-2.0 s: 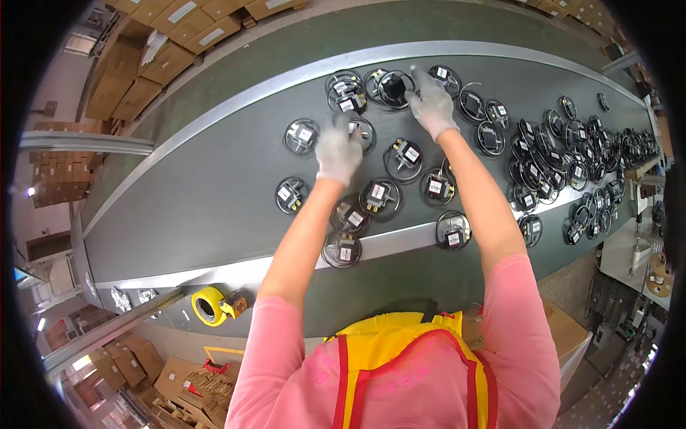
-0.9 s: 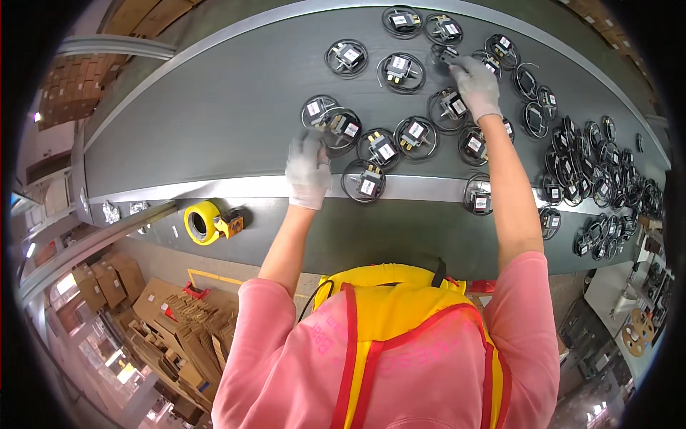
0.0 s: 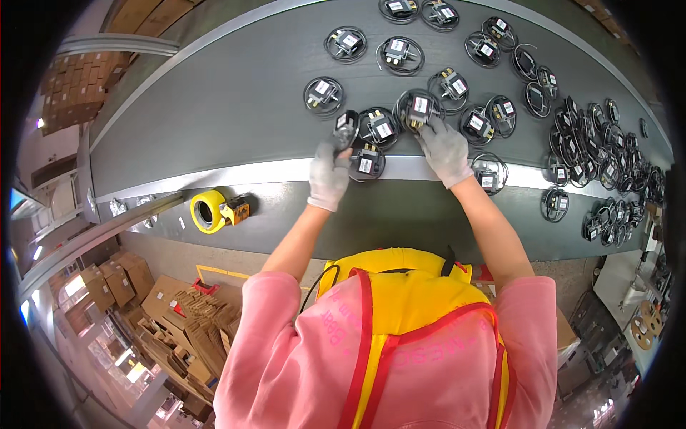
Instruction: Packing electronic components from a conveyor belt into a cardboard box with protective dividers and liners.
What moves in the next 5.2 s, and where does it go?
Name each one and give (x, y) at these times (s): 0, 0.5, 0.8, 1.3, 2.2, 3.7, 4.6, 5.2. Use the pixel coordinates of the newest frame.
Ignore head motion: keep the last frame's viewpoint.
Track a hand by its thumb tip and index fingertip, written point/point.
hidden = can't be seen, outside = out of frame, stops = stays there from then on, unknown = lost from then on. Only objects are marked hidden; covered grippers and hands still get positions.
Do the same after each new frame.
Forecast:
bunch of black coiled components: (345, 129) (358, 145) (359, 123) (363, 131) (300, 101) (327, 44) (330, 50) (331, 50)
bunch of black coiled components: (418, 109) (403, 105) (448, 83) (461, 73) (419, 49) (399, 34) stops
left hand: (345, 150)/(339, 145) (362, 167)/(362, 159) (352, 151)/(354, 139) (361, 157)/(363, 146) (319, 118)/(310, 108) (336, 67)/(333, 56) (378, 58)/(340, 44) (377, 57)/(340, 42)
right hand: (420, 139)/(421, 128) (406, 114)/(405, 108) (455, 93)/(450, 90) (440, 94)/(449, 81) (404, 73)/(416, 65) (391, 56)/(406, 47) (397, 60)/(396, 46) (402, 60)/(400, 48)

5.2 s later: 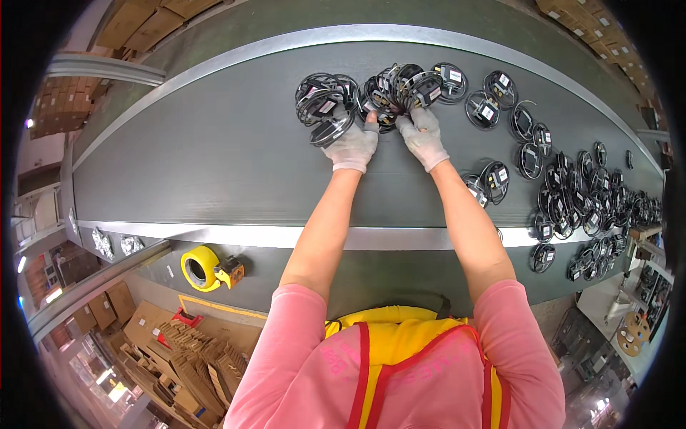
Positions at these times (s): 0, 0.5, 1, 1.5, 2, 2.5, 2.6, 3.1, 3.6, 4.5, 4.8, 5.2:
bunch of black coiled components: (327, 105) (322, 95) (464, 294) hidden outside outside (490, 421) (503, 412) stops
bunch of black coiled components: (401, 91) (392, 92) (501, 202) outside (523, 425) (519, 419) (502, 402) (473, 380) stops
clear plastic box liner: hidden hidden hidden outside outside (521, 360) stops
left hand: (375, 115)/(338, 96) (349, 122)/(332, 101) (365, 175)/(348, 147) (479, 374)/(501, 360) outside (463, 389)/(469, 383) (463, 373)/(468, 366) (481, 359)/(488, 343) (486, 355)/(488, 347) (483, 347)/(489, 340) (496, 342)/(496, 332) (485, 331)/(489, 323)
right hand: (401, 119)/(399, 106) (406, 122)/(403, 106) (476, 220)/(489, 211) (519, 427)/outside (497, 394)/(496, 390) (519, 418)/(519, 416) (504, 399)/(501, 398) (471, 375)/(470, 375) (470, 382)/(469, 378) (462, 386)/(458, 384) stops

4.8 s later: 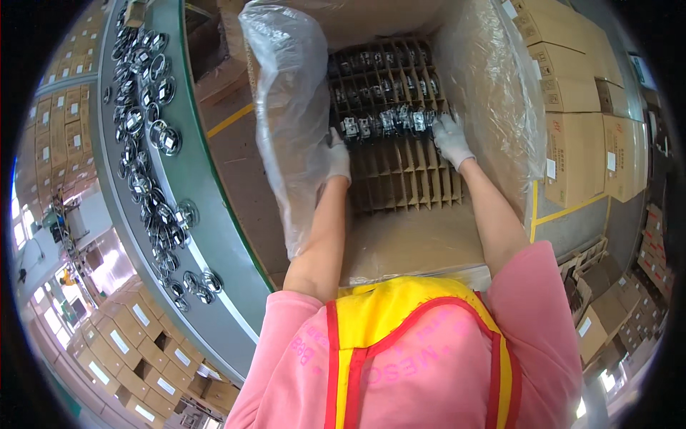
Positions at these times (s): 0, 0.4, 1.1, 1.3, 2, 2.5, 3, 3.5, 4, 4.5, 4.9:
bunch of black coiled components: (409, 121) (409, 121) (409, 121) (417, 119) (403, 118) (398, 121) (396, 114) (395, 116) (393, 118) (388, 127) hidden
clear plastic box liner: (292, 118) (292, 118) (292, 118) (292, 118) (292, 118) (292, 118) (292, 118) (292, 118) (271, 71) (316, 122) (373, 101)
large cardboard box with dividers: (391, 129) (391, 129) (391, 129) (391, 129) (391, 129) (391, 129) (391, 129) (391, 129) (391, 129) (391, 129) (417, 114)
right hand: (439, 122)/(441, 125) (450, 118)/(457, 113) (450, 122)/(457, 114) (428, 120)/(434, 108) (408, 127)/(413, 106) (396, 133)/(401, 116) (400, 120)/(407, 113) (395, 131)/(402, 132) (384, 133)/(386, 122) (323, 293)/(319, 286) (484, 164)/(485, 148)

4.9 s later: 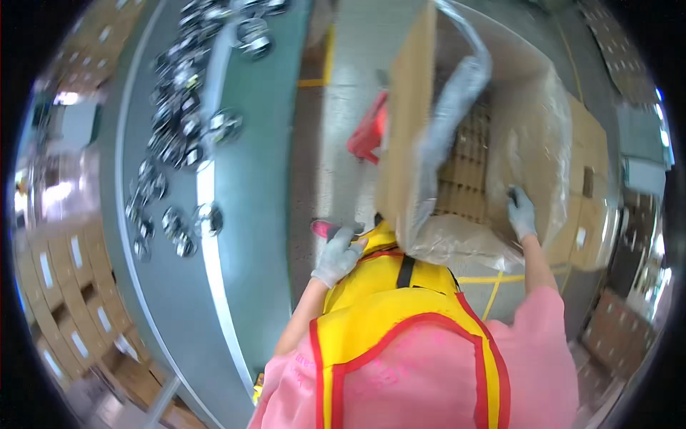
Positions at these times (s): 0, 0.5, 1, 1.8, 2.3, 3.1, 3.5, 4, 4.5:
black coiled component with white label: (209, 220) (209, 220) (183, 200) hidden hidden hidden hidden hidden hidden
clear plastic box liner: (450, 118) (446, 92) (446, 92) hidden hidden hidden hidden hidden hidden
large cardboard box with dividers: (472, 145) (214, 140) stops
left hand: (363, 241)/(361, 228) (250, 236)/(234, 225) (201, 194)/(179, 190) (178, 277)/(166, 282) (177, 216)/(171, 211) (196, 311)/(189, 314) (184, 298)/(181, 302) (185, 274)/(171, 280) (186, 236)/(174, 227)
right hand: (516, 198)/(517, 186) (323, 110)/(311, 91) (197, 124)/(191, 105) (173, 158)/(173, 149) (149, 182)/(138, 183) (155, 185)/(154, 192) (193, 229)/(185, 231) (184, 210)/(161, 205) (175, 194)/(166, 197)

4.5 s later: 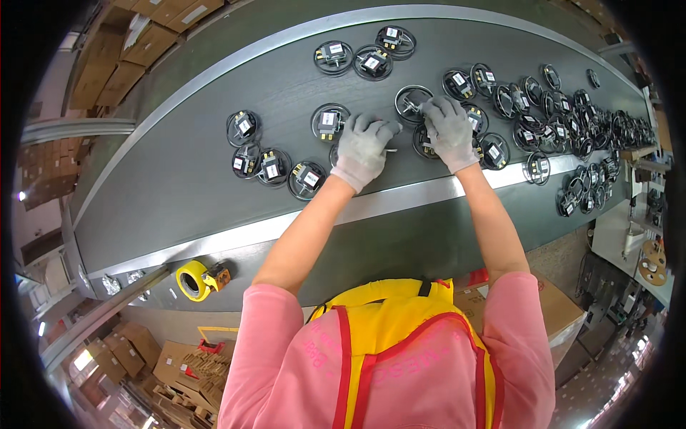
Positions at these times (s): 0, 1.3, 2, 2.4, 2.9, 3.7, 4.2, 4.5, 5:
bunch of black coiled components: hidden (249, 210) (296, 181) (296, 187) (267, 151) (205, 199) (218, 182) (198, 154) (217, 122)
bunch of black coiled components: hidden (400, 150) (393, 118) (372, 145) (339, 112) (341, 102) (280, 157) (323, 123) (331, 121)
left hand: (383, 145)/(395, 128) (266, 229)/(261, 215) (298, 204)/(294, 195) (301, 206)/(300, 203) (271, 172)/(266, 165) (214, 209)/(215, 203) (238, 196)/(229, 189) (203, 159)/(202, 157) (229, 128)/(227, 126)
right hand: (430, 118)/(427, 106) (413, 156)/(419, 143) (390, 147)/(390, 136) (380, 167)/(384, 154) (349, 134)/(346, 125) (333, 121)/(335, 120) (297, 177)/(289, 169) (331, 150)/(331, 138) (339, 153)/(332, 135)

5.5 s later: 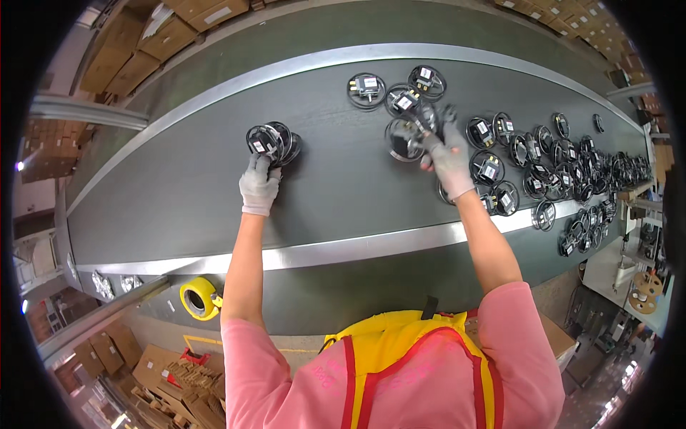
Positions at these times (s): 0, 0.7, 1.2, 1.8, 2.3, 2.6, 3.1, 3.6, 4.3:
bunch of black coiled components: (273, 143) (361, 84) (365, 80) (352, 115) (479, 298) (518, 379) (490, 390) (472, 360) (474, 351)
bunch of black coiled components: (418, 129) (454, 73) (452, 67) (487, 180) (564, 358) (535, 418) (499, 371) (466, 382) (465, 377)
left hand: (276, 168)/(269, 158) (371, 117)/(368, 94) (365, 110)/(371, 92) (354, 124)/(342, 103) (468, 304)/(486, 285) (514, 383)/(531, 366) (477, 398)/(481, 392) (472, 362)/(478, 355) (471, 353)/(474, 345)
right hand: (426, 134)/(427, 133) (432, 102)/(444, 79) (448, 68)/(454, 71) (490, 195)/(494, 182) (552, 367)/(559, 361) (529, 422)/(531, 420) (496, 371)/(496, 367) (464, 383)/(463, 383) (463, 385)/(465, 383)

